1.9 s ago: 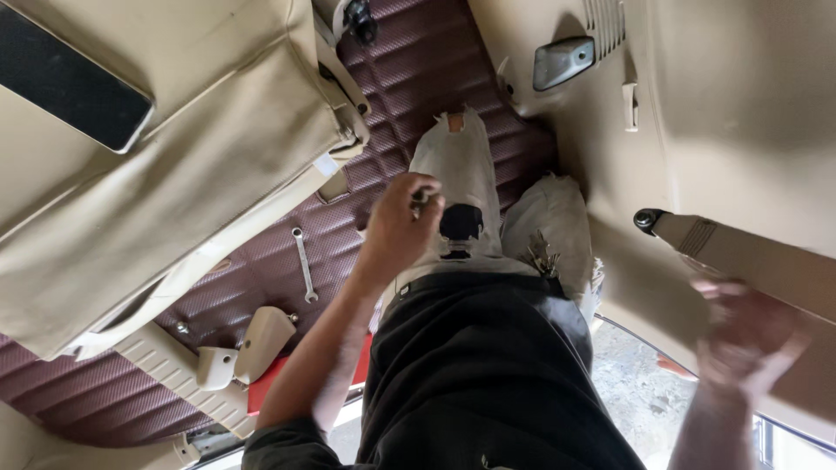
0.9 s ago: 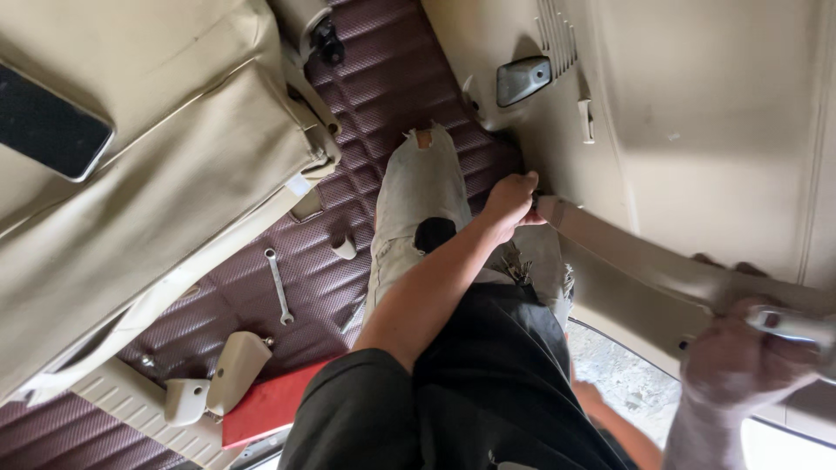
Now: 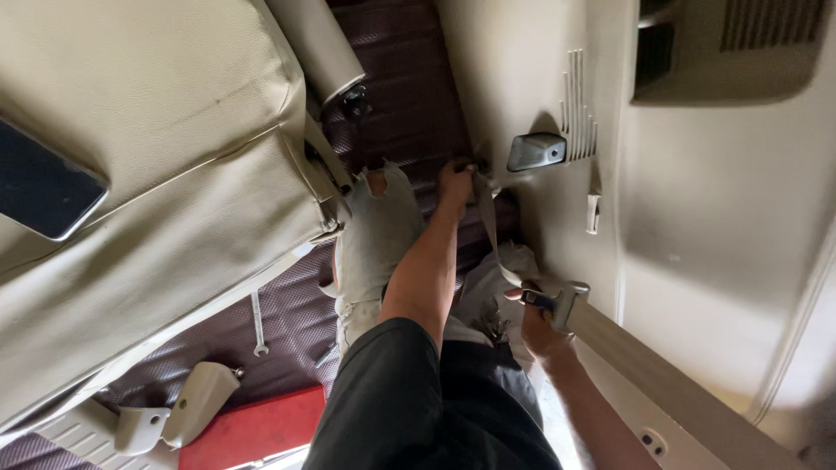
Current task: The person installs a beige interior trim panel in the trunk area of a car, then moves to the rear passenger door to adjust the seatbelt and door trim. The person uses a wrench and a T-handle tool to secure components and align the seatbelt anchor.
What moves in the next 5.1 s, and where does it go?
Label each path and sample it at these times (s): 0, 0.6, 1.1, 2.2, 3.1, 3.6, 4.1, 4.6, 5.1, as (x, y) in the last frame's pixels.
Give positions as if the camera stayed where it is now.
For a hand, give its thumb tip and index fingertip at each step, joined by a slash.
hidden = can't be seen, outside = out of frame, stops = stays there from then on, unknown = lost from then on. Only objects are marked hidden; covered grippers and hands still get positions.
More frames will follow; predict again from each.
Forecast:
beige seatbelt: (588, 324) (561, 301) (568, 306) (572, 301) (602, 322) (576, 297) stops
left hand: (472, 164)/(468, 159) (472, 162)/(463, 160) (475, 173)/(468, 168) (483, 165)/(472, 161) (534, 320)/(556, 288) (432, 176)/(407, 130) (433, 142)/(404, 103) (429, 140)/(402, 101) (434, 134)/(408, 84)
right hand: (529, 286)/(522, 284) (516, 268)/(506, 268) (518, 270)/(506, 275) (518, 264)/(502, 273) outside (518, 251)/(531, 213) (442, 180)/(438, 141) (432, 180)/(433, 142) (445, 217)/(441, 190)

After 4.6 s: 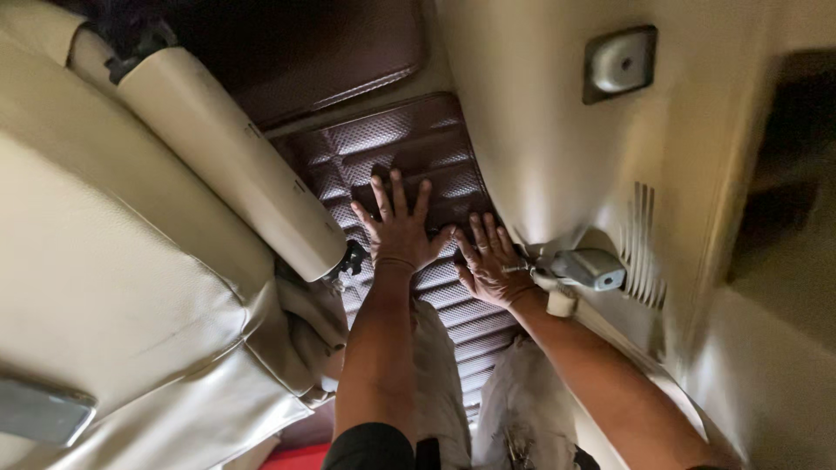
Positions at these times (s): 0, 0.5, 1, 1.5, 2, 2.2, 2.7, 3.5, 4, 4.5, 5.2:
beige seatbelt: (627, 359) (627, 359) (627, 359) (627, 359) (627, 359) (627, 359) (627, 359) (627, 359) (627, 359) (613, 305) (643, 342)
maroon quilted floor mat: (451, 307) (451, 307) (451, 307) (451, 307) (451, 307) (451, 307) (451, 307) (451, 307) (451, 307) (451, 307) (377, 302)
left hand: (454, 232)/(425, 183) (456, 234)/(425, 182) (456, 233)/(422, 185) (454, 233)/(422, 188) (468, 286)/(446, 248) (474, 315)/(470, 284) (452, 379)/(431, 358) (438, 417)/(414, 394) (432, 419)/(412, 393) (429, 417)/(410, 393) (554, 314)/(557, 282)
right hand: (458, 270)/(459, 233) (477, 294)/(474, 264) (473, 305)/(477, 275) (498, 344)/(508, 319) (499, 338)/(509, 312) (497, 337)/(508, 311) (497, 347)/(507, 319) (498, 341)/(510, 320) (503, 344)/(514, 326) (482, 338)/(501, 315) (479, 342)/(490, 326)

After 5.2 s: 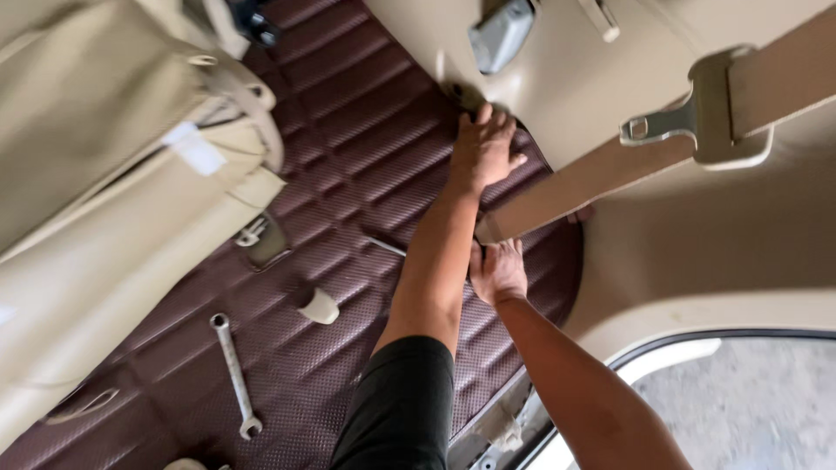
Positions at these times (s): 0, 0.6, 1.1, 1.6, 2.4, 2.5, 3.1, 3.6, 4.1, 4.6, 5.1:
beige seatbelt: (640, 159) (487, 252) outside (679, 219) (795, 159) (772, 168) outside (559, 13) (581, 52) (550, 18) (569, 48)
maroon quilted floor mat: (346, 268) (328, 275) (307, 284) (314, 288) (333, 278) stops
right hand: (472, 245)/(481, 239) (465, 238)/(459, 224) outside (506, 265)/(507, 259) (478, 269)/(481, 270) (489, 270)/(488, 274) (420, 121)/(418, 102) (449, 191)/(449, 169) (458, 193)/(460, 170) stops

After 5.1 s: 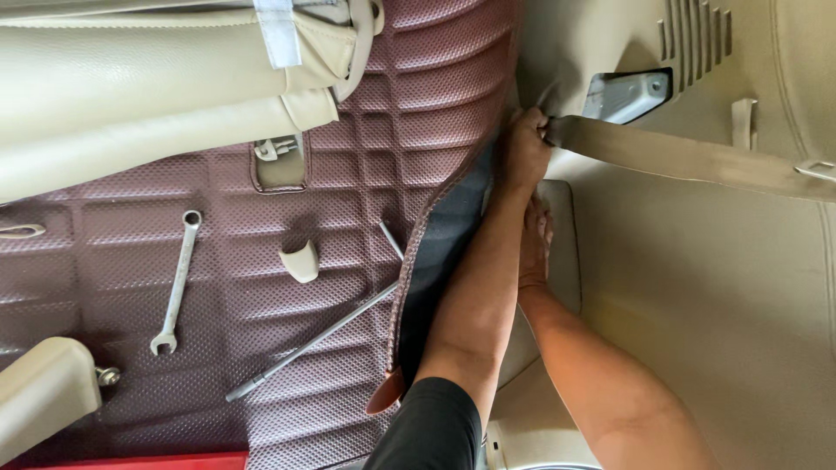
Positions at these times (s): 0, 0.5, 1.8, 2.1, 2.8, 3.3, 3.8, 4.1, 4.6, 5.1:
beige seatbelt: (692, 157) (662, 148) (694, 143) (699, 149) (695, 132) (696, 140) (700, 140) (701, 141) (702, 145) (695, 143)
left hand: (545, 126)/(542, 124) (547, 121)/(542, 122) (547, 112)/(536, 124) (549, 118)/(537, 125) (542, 119)/(536, 134) (543, 125)/(536, 126) (547, 125)/(537, 122) (546, 120)/(532, 124) (548, 121)/(531, 122) (538, 135)/(531, 111)

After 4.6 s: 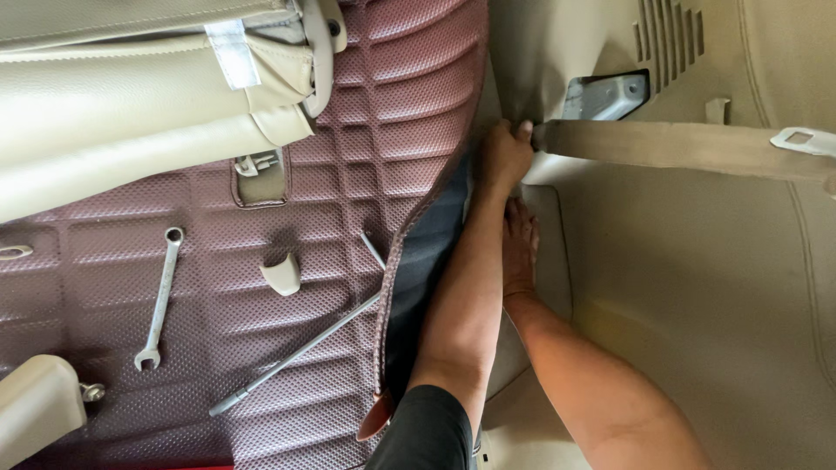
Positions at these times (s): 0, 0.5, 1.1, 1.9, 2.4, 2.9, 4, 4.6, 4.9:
beige seatbelt: (686, 146) (679, 144) (712, 131) (733, 91) (723, 95) (670, 88) (702, 76) stops
left hand: (529, 126)/(514, 128) (521, 141)/(513, 117) (521, 136)/(516, 139) (523, 140)/(524, 131) (531, 138)/(523, 132) (530, 129)/(523, 125) (527, 132)/(523, 137) (526, 125)/(506, 112) (530, 123)/(508, 109)
right hand: (482, 233)/(500, 201) (480, 234)/(499, 201) (560, 115)/(566, 103) (568, 117)/(580, 82) (556, 175)/(566, 151) (626, 134)/(599, 87) (641, 114)/(608, 85) (636, 113)/(591, 82) (633, 117)/(584, 84)

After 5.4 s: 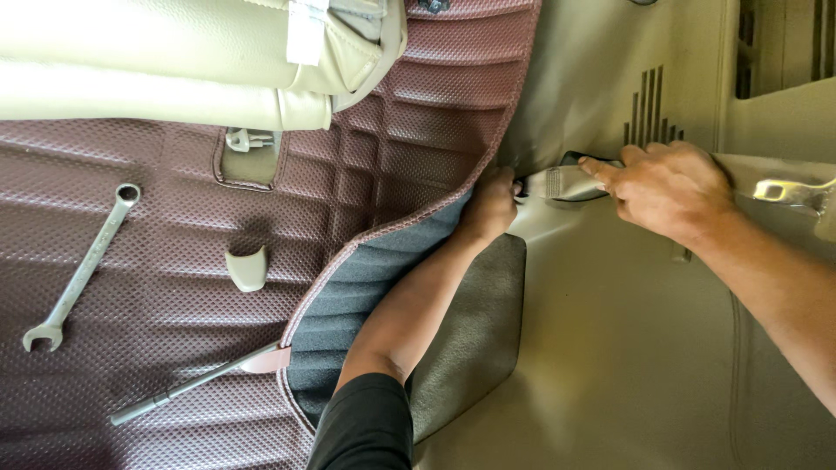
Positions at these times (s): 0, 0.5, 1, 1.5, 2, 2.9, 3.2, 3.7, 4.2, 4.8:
beige seatbelt: (666, 178) (673, 184) (670, 171) (671, 172) (675, 172) (653, 171) (578, 171) (585, 172) (622, 170) (656, 151)
right hand: (624, 199)/(593, 161) (608, 209)/(574, 172) (607, 185)/(579, 154) (604, 183)/(581, 155) (610, 179)/(585, 153) (616, 187)/(592, 162) (600, 169)/(583, 149) (608, 175)/(588, 152) (609, 184)/(581, 157) (602, 183)/(589, 158)

